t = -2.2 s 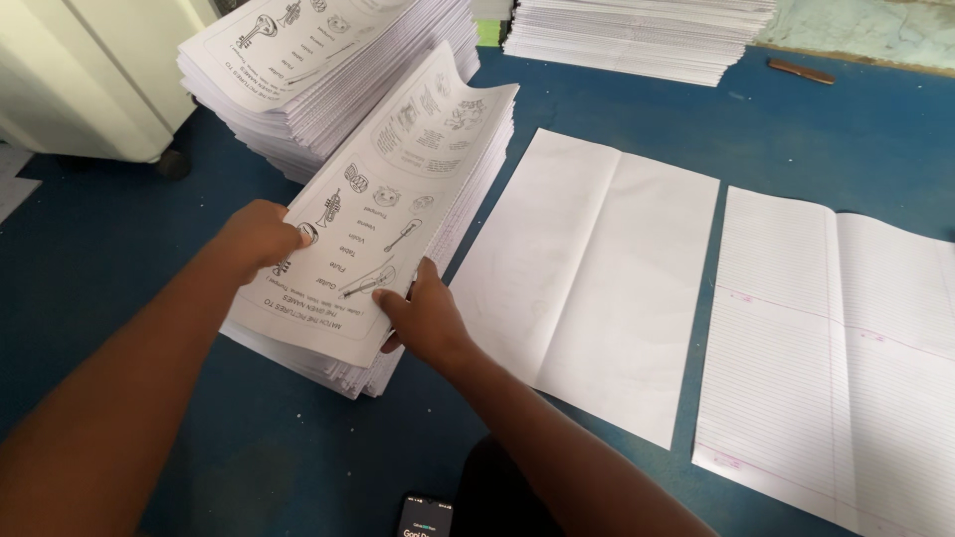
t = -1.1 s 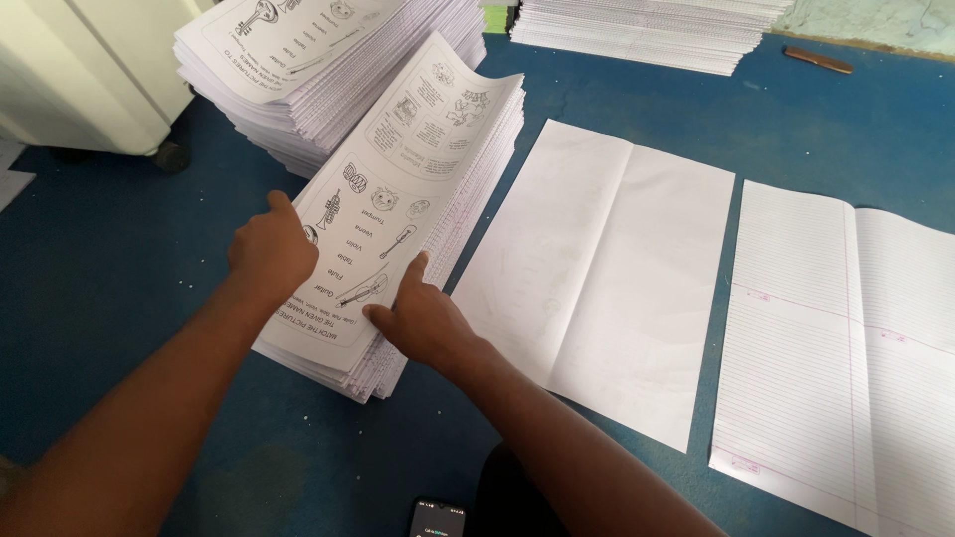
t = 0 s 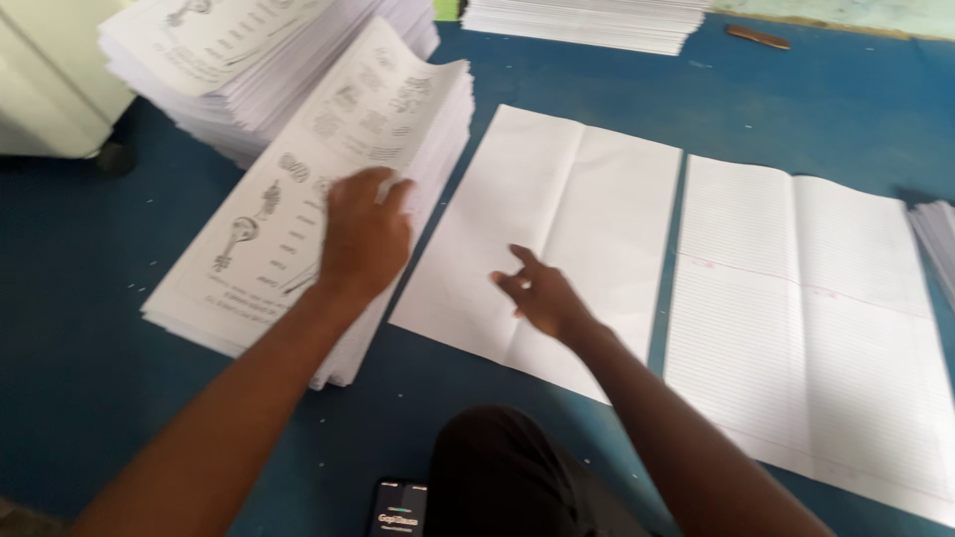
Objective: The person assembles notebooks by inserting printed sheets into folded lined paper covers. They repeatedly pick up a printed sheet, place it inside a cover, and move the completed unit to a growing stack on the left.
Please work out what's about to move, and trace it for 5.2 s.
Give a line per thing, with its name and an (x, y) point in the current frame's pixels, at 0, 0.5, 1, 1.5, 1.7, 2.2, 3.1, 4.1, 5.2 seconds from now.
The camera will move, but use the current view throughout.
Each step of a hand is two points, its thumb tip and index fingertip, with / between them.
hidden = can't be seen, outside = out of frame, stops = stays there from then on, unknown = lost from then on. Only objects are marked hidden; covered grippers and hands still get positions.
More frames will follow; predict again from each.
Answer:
assembled booklet with illustrated cover: (310, 186) (286, 166) stops
left hand: (403, 217)/(406, 183) (587, 297)/(583, 283) (643, 376)/(624, 376) (647, 385)/(646, 392) (643, 382)/(643, 390) (648, 368)/(641, 390) (654, 374)/(637, 381) (659, 341)/(652, 374) (642, 371)/(632, 389)
right hand: (493, 276)/(512, 247) (681, 338)/(684, 340) (681, 430)/(689, 403) (679, 438)/(680, 417) (679, 434)/(679, 413) (688, 415)/(686, 410) (670, 430)/(687, 414) (696, 373)/(682, 394) outside

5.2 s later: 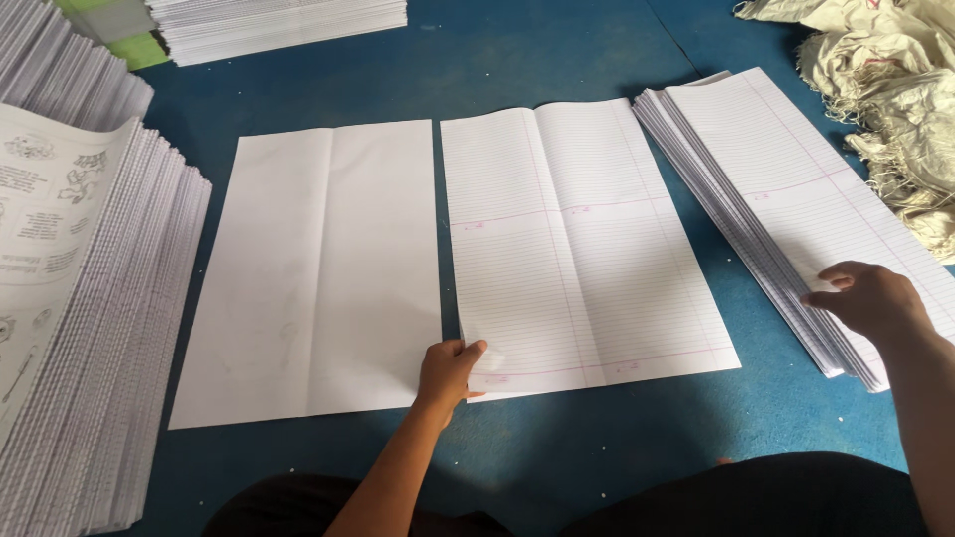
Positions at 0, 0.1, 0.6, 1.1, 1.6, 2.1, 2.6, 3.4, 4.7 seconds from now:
large lined sheet with center crease: (566, 236) (564, 236) (566, 234) (566, 233) (565, 233) (565, 233) (566, 233) (565, 234) (602, 224)
folded bundle of lined pages: (798, 201) (798, 201) (808, 203) (791, 210) (779, 217) (771, 221) (703, 208) (630, 219) (674, 242)
left hand: (483, 344)/(484, 363) (482, 343)/(484, 362) (483, 343)/(487, 359) (481, 344)/(484, 364) (480, 345)/(484, 363) (481, 344)/(485, 362) (483, 342)/(484, 363) (486, 343)/(488, 357) (655, 294)/(641, 316)
right hand: (790, 295)/(821, 273) (793, 294)/(819, 276) (805, 279)/(815, 274) (803, 264)/(865, 268) (793, 267)/(885, 296) (808, 272)/(838, 282) (754, 237)/(756, 225) (680, 243)/(690, 235) (663, 255)/(669, 247)

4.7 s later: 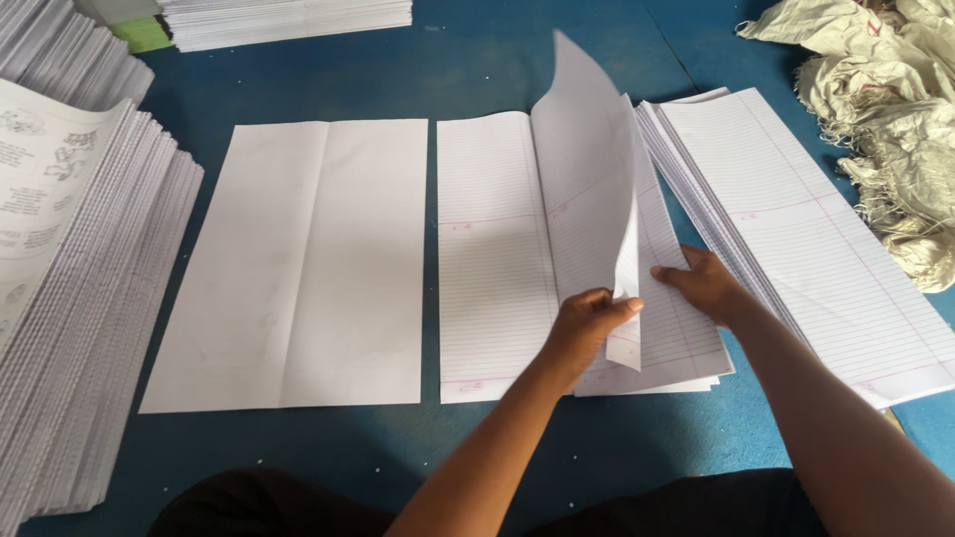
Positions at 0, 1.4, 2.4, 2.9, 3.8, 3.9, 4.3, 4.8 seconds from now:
large lined sheet with center crease: (589, 231) (612, 239) (595, 245) (581, 243) (457, 240) (454, 241) (459, 258) (461, 260)
left hand: (638, 305)/(623, 326) (560, 316)/(570, 325) (553, 329)/(558, 329) (539, 335)/(537, 336) (363, 317)/(363, 319) (319, 314)/(323, 317) (229, 358)/(190, 362) (231, 364)/(186, 369)
right hand: (650, 266)/(657, 259) (654, 263)/(657, 271) (631, 274)/(639, 288) (622, 282)/(627, 274) (495, 289)/(496, 283) (492, 291)/(492, 283) (498, 309)/(505, 303) (501, 312)/(506, 308)

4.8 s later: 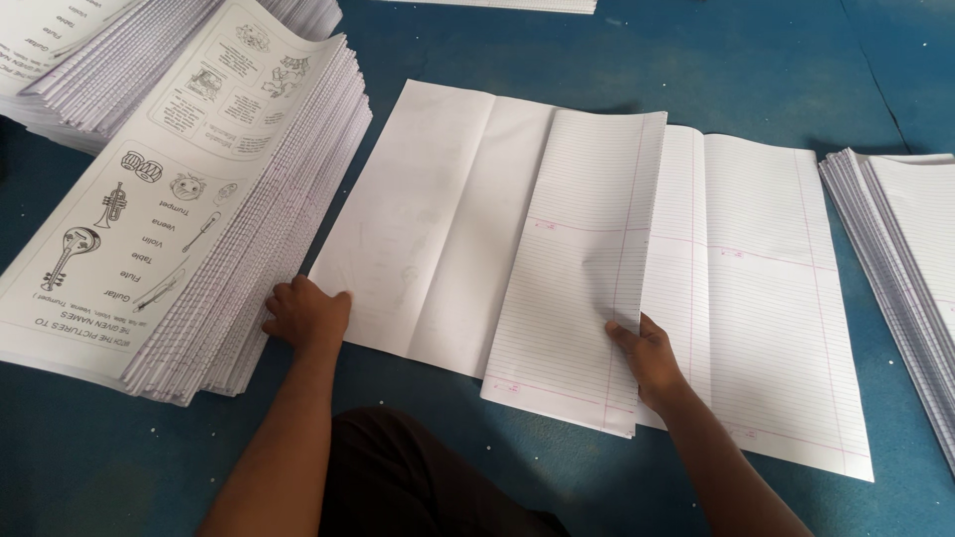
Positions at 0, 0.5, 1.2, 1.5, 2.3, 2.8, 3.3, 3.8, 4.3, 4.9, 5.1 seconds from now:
large lined sheet with center crease: (582, 261) (581, 263) (580, 263) (580, 262) (580, 262) (566, 241) (551, 238) (536, 316) (530, 326) hidden hidden
illustrated cover sheet with blank reverse: (454, 218) (453, 219) (453, 222) (453, 221) (452, 221) (452, 219) (489, 189) (503, 211) (508, 214) (517, 227) (515, 226)
left hand: (348, 298)/(309, 290) (333, 291)/(309, 280) (366, 285)/(351, 300) (372, 287)/(343, 277) (351, 284)/(338, 280) (415, 260)/(393, 270) (484, 281)/(477, 280) (495, 293)/(492, 294) (508, 308)/(504, 304) (531, 312)/(521, 323) (476, 259)/(479, 265)
right hand: (612, 324)/(613, 320) (611, 323)/(611, 318) (610, 323)/(611, 320) (609, 323)/(612, 320) (610, 323)/(615, 316) (598, 302)/(600, 295) (560, 282)/(558, 278) (544, 282)/(544, 278) (541, 284)/(542, 279) (550, 270)/(537, 279) (544, 280)/(539, 281)

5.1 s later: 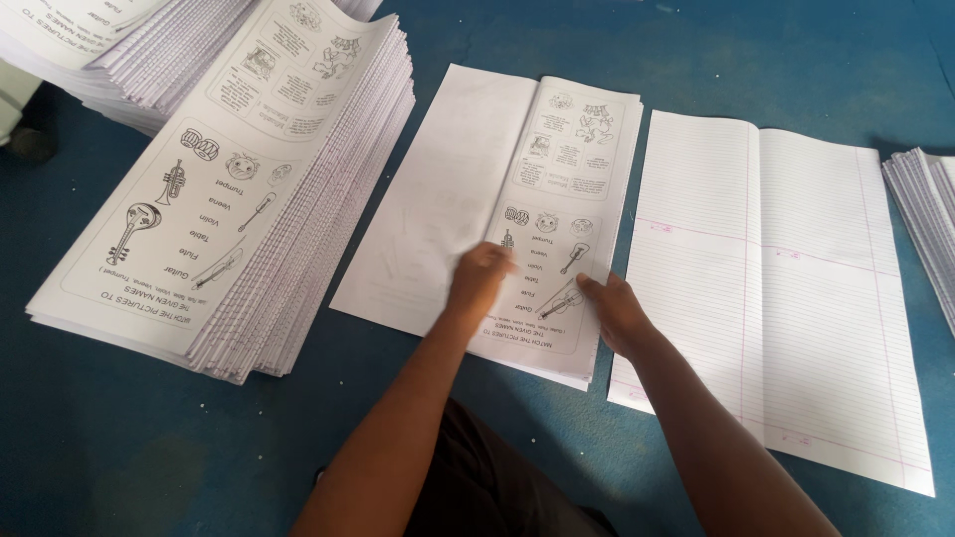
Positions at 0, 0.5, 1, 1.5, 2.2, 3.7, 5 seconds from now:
illustrated cover sheet with blank reverse: (555, 218) (557, 219) (557, 218) (568, 213) (589, 210) (715, 152) (704, 161)
left hand: (515, 250)/(517, 256) (472, 277)/(474, 276) (501, 282)/(500, 288) (509, 279)/(510, 285) (520, 283)/(530, 292) (612, 211)/(623, 201) (585, 279)/(593, 272)
right hand: (581, 274)/(574, 274) (586, 275)/(580, 278) (589, 273)/(584, 282) (642, 243)/(611, 278) (634, 285)/(631, 270) (734, 253)/(740, 225) (681, 297)/(678, 283)

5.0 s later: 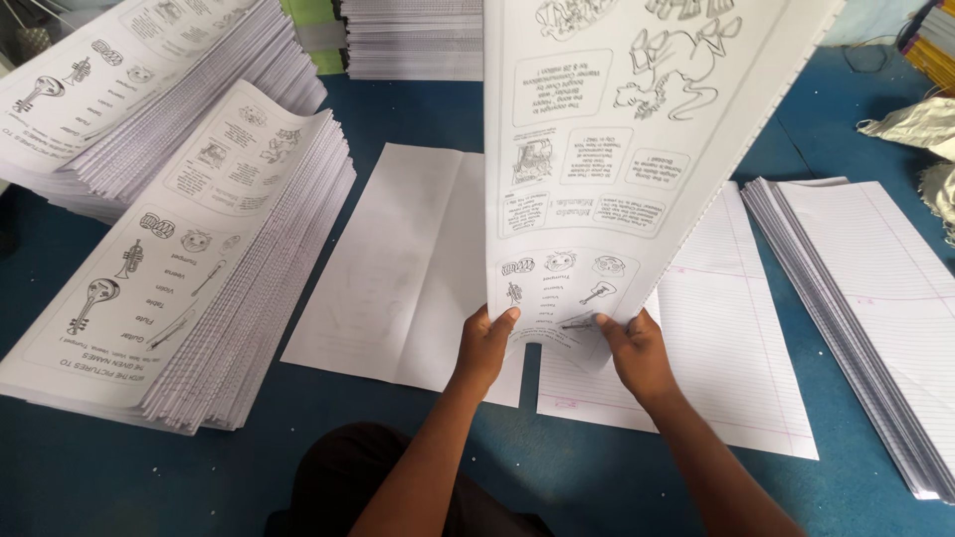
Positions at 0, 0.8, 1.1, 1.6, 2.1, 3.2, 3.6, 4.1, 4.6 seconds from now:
illustrated cover sheet with blank reverse: (597, 201) (553, 139) (447, 137) (263, 203) (229, 254) (220, 260) stops
left hand: (516, 311)/(525, 305) (472, 254)/(474, 240) (372, 230)/(379, 219) (201, 268)/(208, 263) (173, 305)/(177, 301) (161, 306)/(120, 305) (128, 350)/outside (139, 369)/(150, 380) (140, 353)/(126, 379)
right hand: (601, 317)/(599, 306) (566, 282)/(571, 265) (472, 263)/(477, 235) (286, 293)/(299, 269) (243, 330)/(283, 289) (241, 340)/(300, 289) (318, 302)/(358, 270) (301, 322)/(350, 296) (217, 349)/(291, 311)

